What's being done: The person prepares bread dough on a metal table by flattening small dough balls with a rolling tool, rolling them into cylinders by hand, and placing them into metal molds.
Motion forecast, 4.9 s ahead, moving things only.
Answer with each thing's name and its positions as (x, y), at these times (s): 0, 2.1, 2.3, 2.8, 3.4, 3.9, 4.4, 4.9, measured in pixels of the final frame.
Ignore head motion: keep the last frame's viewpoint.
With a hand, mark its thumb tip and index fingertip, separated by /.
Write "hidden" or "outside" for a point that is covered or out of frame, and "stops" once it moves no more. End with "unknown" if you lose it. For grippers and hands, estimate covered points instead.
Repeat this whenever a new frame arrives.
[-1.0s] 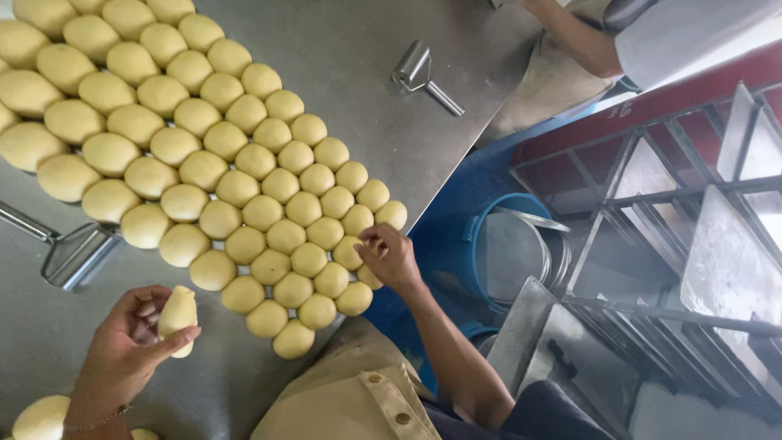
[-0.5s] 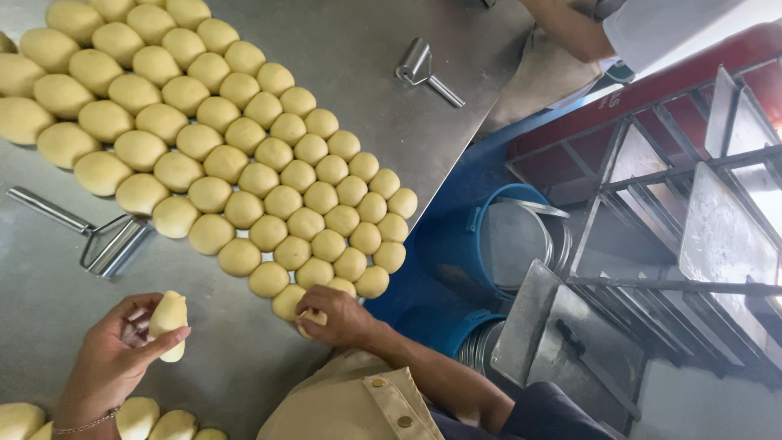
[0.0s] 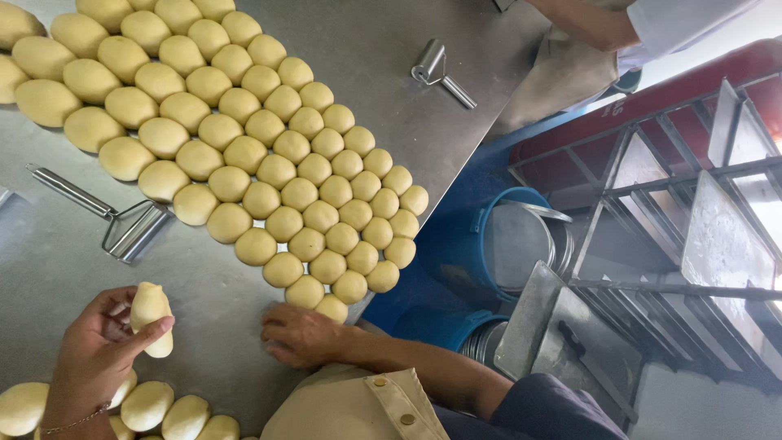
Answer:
rolled dough cylinder: (153, 319) hidden hidden hidden hidden hidden hidden outside
pale piece of dough: (147, 405) (147, 405) (147, 405) (147, 405) (147, 405) (147, 405) (147, 405) (159, 314)
right hand: (273, 351)/(267, 339) (287, 332)/(272, 316) (289, 333)/(274, 316) (289, 334)/(274, 316) (286, 329)/(270, 312) (288, 309)/(267, 291) (278, 316)/(264, 302) (278, 317)/(264, 302)

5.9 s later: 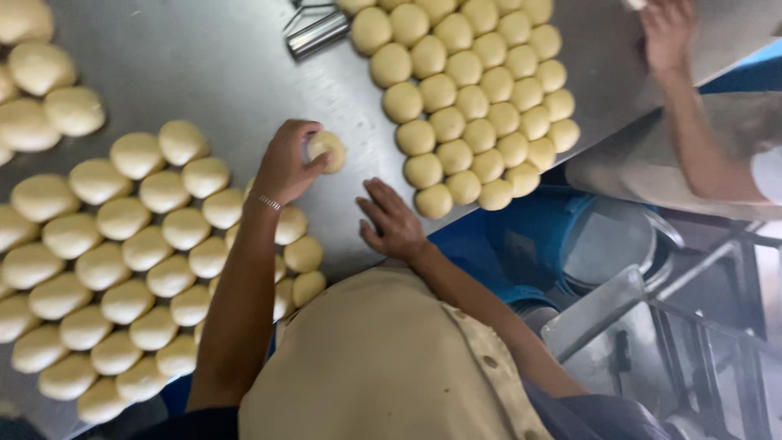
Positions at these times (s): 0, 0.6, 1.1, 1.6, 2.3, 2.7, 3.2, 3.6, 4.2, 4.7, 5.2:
pale piece of dough: (325, 152) (326, 150) (324, 152) (324, 158) (317, 154) (318, 157) (317, 157) (310, 120) (313, 149) (310, 146) (311, 135)
left hand: (332, 155)/(322, 130) (330, 157)/(314, 130) (330, 159)/(311, 131) (332, 164)/(315, 149) (321, 153)/(311, 138) (320, 153)/(310, 138) (321, 155)/(311, 143) (310, 142)/(309, 119) (342, 195)/(322, 152) (347, 200)/(322, 160) (351, 190)/(324, 152)

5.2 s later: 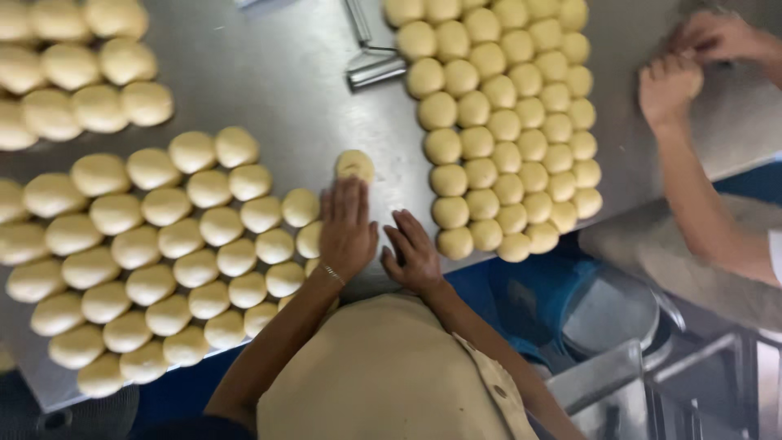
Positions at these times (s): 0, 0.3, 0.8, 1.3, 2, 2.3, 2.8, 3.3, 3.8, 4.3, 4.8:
pale piece of dough: (354, 169) (348, 174) (344, 175) (344, 175) (344, 175) (344, 175) (344, 175) (344, 175) (344, 175) (344, 175) (341, 192)
steel dough roller with handle: (370, 51) (370, 51) (370, 64) (402, 136) (404, 195) (401, 224) (401, 232) (398, 234) (391, 232) (391, 196) (334, 209)
left hand: (374, 223)/(358, 184) (376, 226)/(358, 185) (375, 228)/(358, 190) (376, 226)/(365, 187) (370, 233)/(360, 197) (380, 235)/(374, 202) (384, 248)/(382, 227) (381, 245)/(378, 222) (380, 242)/(378, 217) (377, 241)/(363, 209) (398, 257)/(386, 225)
right hand: (386, 249)/(386, 229) (397, 190)/(399, 187) (356, 49)/(373, 22) (399, 102)/(410, 125) (406, 185)/(404, 182) (397, 218)/(392, 210) (387, 228)/(388, 226) (384, 227)/(386, 229) (385, 232)/(388, 229) (408, 195)/(410, 213) (339, 240)/(357, 252)

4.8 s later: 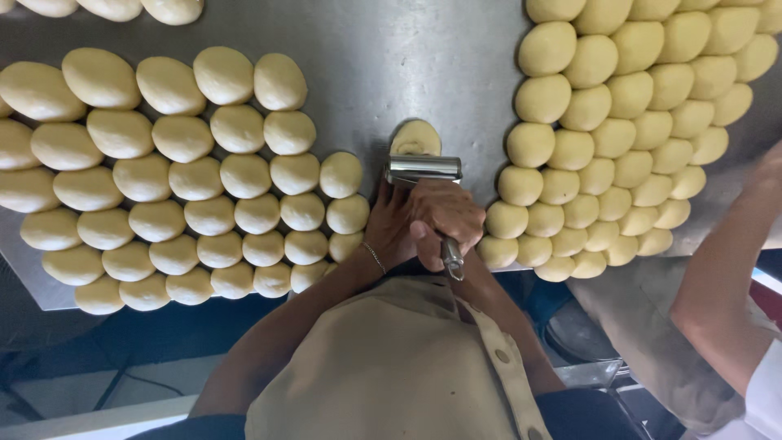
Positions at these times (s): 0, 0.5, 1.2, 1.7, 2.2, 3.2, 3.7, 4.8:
pale piece of dough: (415, 147) (403, 141) (402, 116) (391, 141) (404, 126) (411, 140) (400, 138) (415, 130)
steel dough roller with handle: (431, 192) (427, 130) (441, 46) (409, 96) (453, 146) (396, 210) (410, 204) (473, 224)
left hand: (437, 222)/(436, 185) (433, 236)/(429, 195) (427, 231)/(418, 187) (424, 234)/(422, 193) (402, 105)/(416, 94) (409, 100)/(425, 98) (411, 95)/(425, 100) (404, 74)/(408, 79)
right hand: (413, 218)/(426, 233) (435, 119)/(433, 140) (441, 89)/(440, 92) (426, 81)/(425, 74) (486, 157)/(483, 167) (402, 203)/(399, 219) (446, 207)/(439, 204) (474, 237)/(485, 233)

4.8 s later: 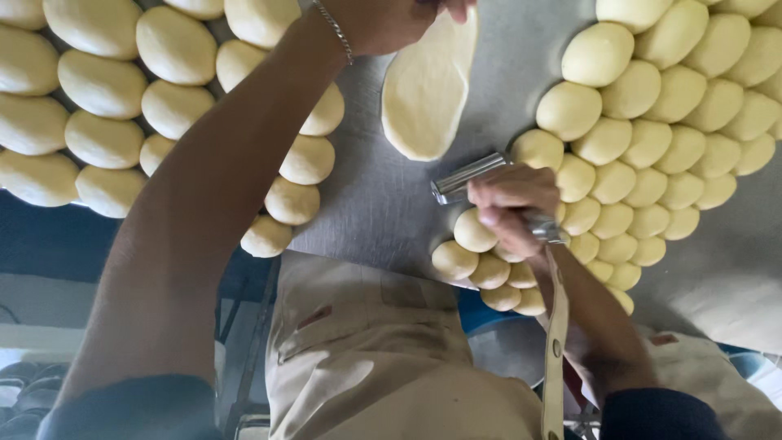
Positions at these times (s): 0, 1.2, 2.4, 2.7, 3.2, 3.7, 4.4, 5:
pale piece of dough: (429, 81) (419, 98) (425, 69) (432, 77) (439, 94) (431, 106) (422, 125) (426, 132)
steel dough roller with handle: (491, 194) (465, 189) (449, 118) (475, 170) (564, 76) outside outside outside
left hand: (438, 7)/(438, 17) (423, 45)/(415, 47) (370, 136)/(426, 73) (372, 131)/(412, 80) (373, 139)/(390, 115) (450, 43)/(456, 28) (437, 79)/(441, 69) (429, 85)/(435, 78)
right hand: (490, 208)/(500, 209) (529, 199)/(506, 222) (433, 151)/(446, 162) (487, 191)/(496, 199) (654, 89)/(614, 99) outside (465, 91)/(465, 76) (465, 96)/(471, 85)

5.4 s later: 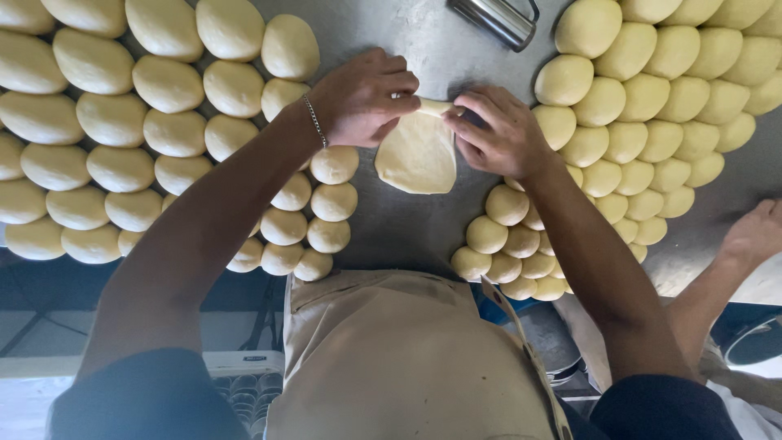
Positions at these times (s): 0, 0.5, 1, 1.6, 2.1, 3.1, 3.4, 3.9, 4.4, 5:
pale piece of dough: (418, 147) (420, 144) (418, 150) (419, 152) (421, 153) (425, 145) (426, 144) (424, 142) (428, 143) (406, 127)
left hand: (399, 110)/(407, 108) (415, 111)/(416, 104) (415, 124)/(413, 119) (415, 139)/(415, 124) (411, 135)/(417, 126) (408, 147)/(416, 122) (408, 147)/(413, 131) (404, 152)/(414, 125) (413, 153)/(420, 127) (396, 142)/(405, 116)
right hand: (450, 124)/(449, 118) (443, 118)/(449, 99) (443, 133)/(446, 119) (434, 142)/(441, 126) (440, 142)/(446, 133) (430, 155)/(434, 134) (434, 154)/(438, 136) (430, 154)/(432, 134) (424, 158)/(431, 134) (473, 144)/(495, 126)

